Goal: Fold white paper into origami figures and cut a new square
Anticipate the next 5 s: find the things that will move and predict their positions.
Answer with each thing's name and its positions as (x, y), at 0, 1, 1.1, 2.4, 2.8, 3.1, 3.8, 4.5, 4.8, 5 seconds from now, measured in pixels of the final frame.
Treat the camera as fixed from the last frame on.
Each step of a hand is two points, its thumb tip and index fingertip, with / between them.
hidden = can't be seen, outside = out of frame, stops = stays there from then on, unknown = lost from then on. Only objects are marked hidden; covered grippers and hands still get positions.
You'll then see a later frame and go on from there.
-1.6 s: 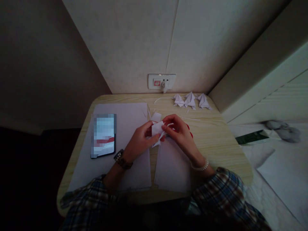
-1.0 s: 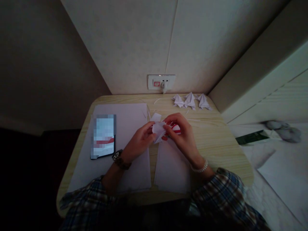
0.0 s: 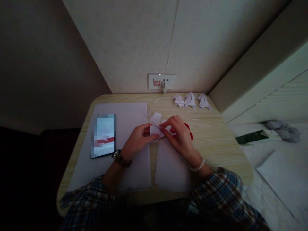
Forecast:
left hand: (162, 136)/(159, 130) (162, 133)/(161, 129) (163, 133)/(162, 130) (154, 124)/(155, 130) (154, 122)/(158, 128) (154, 122)/(161, 124) (155, 123)/(159, 124) (157, 126)/(155, 129) stops
right hand: (162, 129)/(160, 130) (159, 129)/(159, 126) (160, 128)/(159, 126) (162, 129)/(155, 128) (165, 127)/(158, 126) (162, 124)/(165, 122) (160, 127)/(161, 126) (159, 127)/(164, 131) stops

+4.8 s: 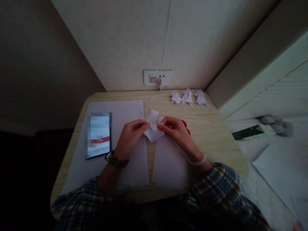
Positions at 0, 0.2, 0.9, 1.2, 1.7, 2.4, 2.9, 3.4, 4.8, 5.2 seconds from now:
white paper origami frog: (154, 131) (154, 130) (154, 131) (155, 130) (154, 130) (155, 128) (157, 131) (156, 120) (158, 124) (157, 123)
left hand: (153, 123)/(152, 127) (153, 123)/(151, 127) (157, 126)/(150, 128) (157, 126)/(152, 125) (157, 128)/(153, 128) (156, 127)/(152, 125) (159, 130)/(155, 129) (155, 124)/(151, 123) (158, 129)/(154, 125) (157, 128)/(151, 125)
right hand: (156, 124)/(161, 129) (156, 124)/(161, 129) (157, 124)/(159, 127) (158, 124)/(160, 127) (158, 125)/(161, 129) (155, 126)/(159, 124) (157, 125)/(159, 127) (161, 125)/(166, 107) (159, 130)/(163, 131) (160, 128)/(162, 130)

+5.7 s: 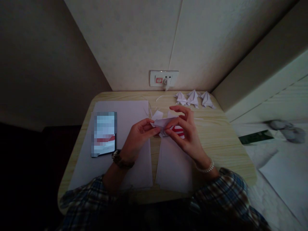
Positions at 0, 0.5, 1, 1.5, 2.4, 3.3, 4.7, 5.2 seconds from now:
white paper origami frog: (163, 124) (163, 126) (162, 126) (163, 126) (163, 126) (165, 128) (165, 140) (164, 133)
left hand: (163, 129)/(158, 126) (163, 130)/(157, 127) (164, 130)/(158, 128) (164, 130)/(158, 127) (165, 129)/(158, 126) (162, 128)/(164, 123) (162, 131)/(166, 128) (163, 131)/(165, 123)
right hand: (165, 130)/(167, 131) (165, 134)/(166, 137) (164, 132)/(167, 134) (165, 133)/(169, 135) (163, 131)/(166, 132) (171, 123)/(170, 122) (166, 132)/(172, 136) (166, 128)/(168, 128)

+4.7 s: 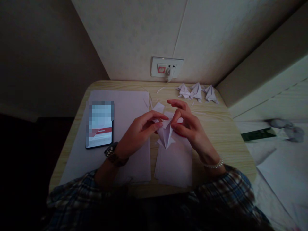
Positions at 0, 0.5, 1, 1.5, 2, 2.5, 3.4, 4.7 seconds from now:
white paper origami frog: (166, 133) (166, 125) (166, 130) (165, 130) (166, 132) (168, 135) stops
left hand: (164, 123)/(168, 120) (164, 124)/(167, 115) (165, 124)/(168, 120) (166, 124)/(168, 121) (166, 125)/(169, 122) (167, 128)/(172, 125) (170, 131)/(172, 124) (170, 132)/(169, 126)
right hand: (169, 124)/(175, 129) (168, 120)/(170, 120) (169, 123)/(176, 127) (169, 123)/(176, 126) (169, 124)/(174, 120) (170, 126)/(171, 119) (170, 127)/(170, 122) (171, 127)/(173, 124)

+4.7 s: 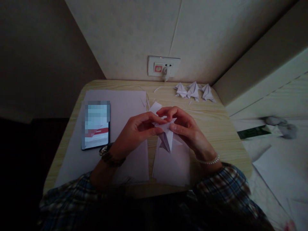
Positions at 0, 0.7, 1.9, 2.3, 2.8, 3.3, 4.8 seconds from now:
white paper origami frog: (166, 133) (164, 123) (160, 121) (161, 122) (161, 122) (160, 121) (158, 114)
left hand: (167, 131)/(166, 125) (164, 124)/(157, 121) (161, 119)/(158, 115) (160, 120)/(157, 117) (160, 120)/(162, 115) (161, 121)/(160, 114) (157, 118)/(151, 118)
right hand: (168, 126)/(170, 123) (164, 119)/(169, 122) (163, 120)/(163, 116) (165, 124)/(164, 121) (166, 127)/(163, 125) (164, 126)/(161, 124) (160, 120)/(165, 119)

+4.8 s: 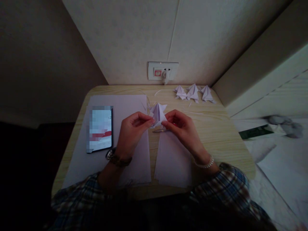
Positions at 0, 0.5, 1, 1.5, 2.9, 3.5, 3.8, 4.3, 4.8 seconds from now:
white paper origami frog: (158, 117) (158, 118) (156, 116) (159, 118) (163, 125) (163, 125) (163, 125) (160, 117) (164, 77)
left hand: (158, 121)/(151, 121) (159, 122)/(151, 122) (158, 122)/(149, 118) (159, 124)/(157, 112) (157, 126)/(160, 124) (158, 126)/(160, 127) (158, 126)/(161, 128) (153, 119)/(148, 112) (165, 82)/(155, 75)
right hand: (160, 122)/(165, 121) (160, 123)/(164, 120) (161, 121)/(164, 119) (164, 120)/(166, 117) (166, 121)/(167, 120) (166, 121)/(167, 121) (165, 122)/(167, 122) (167, 119)/(169, 116) (173, 93)/(175, 90)

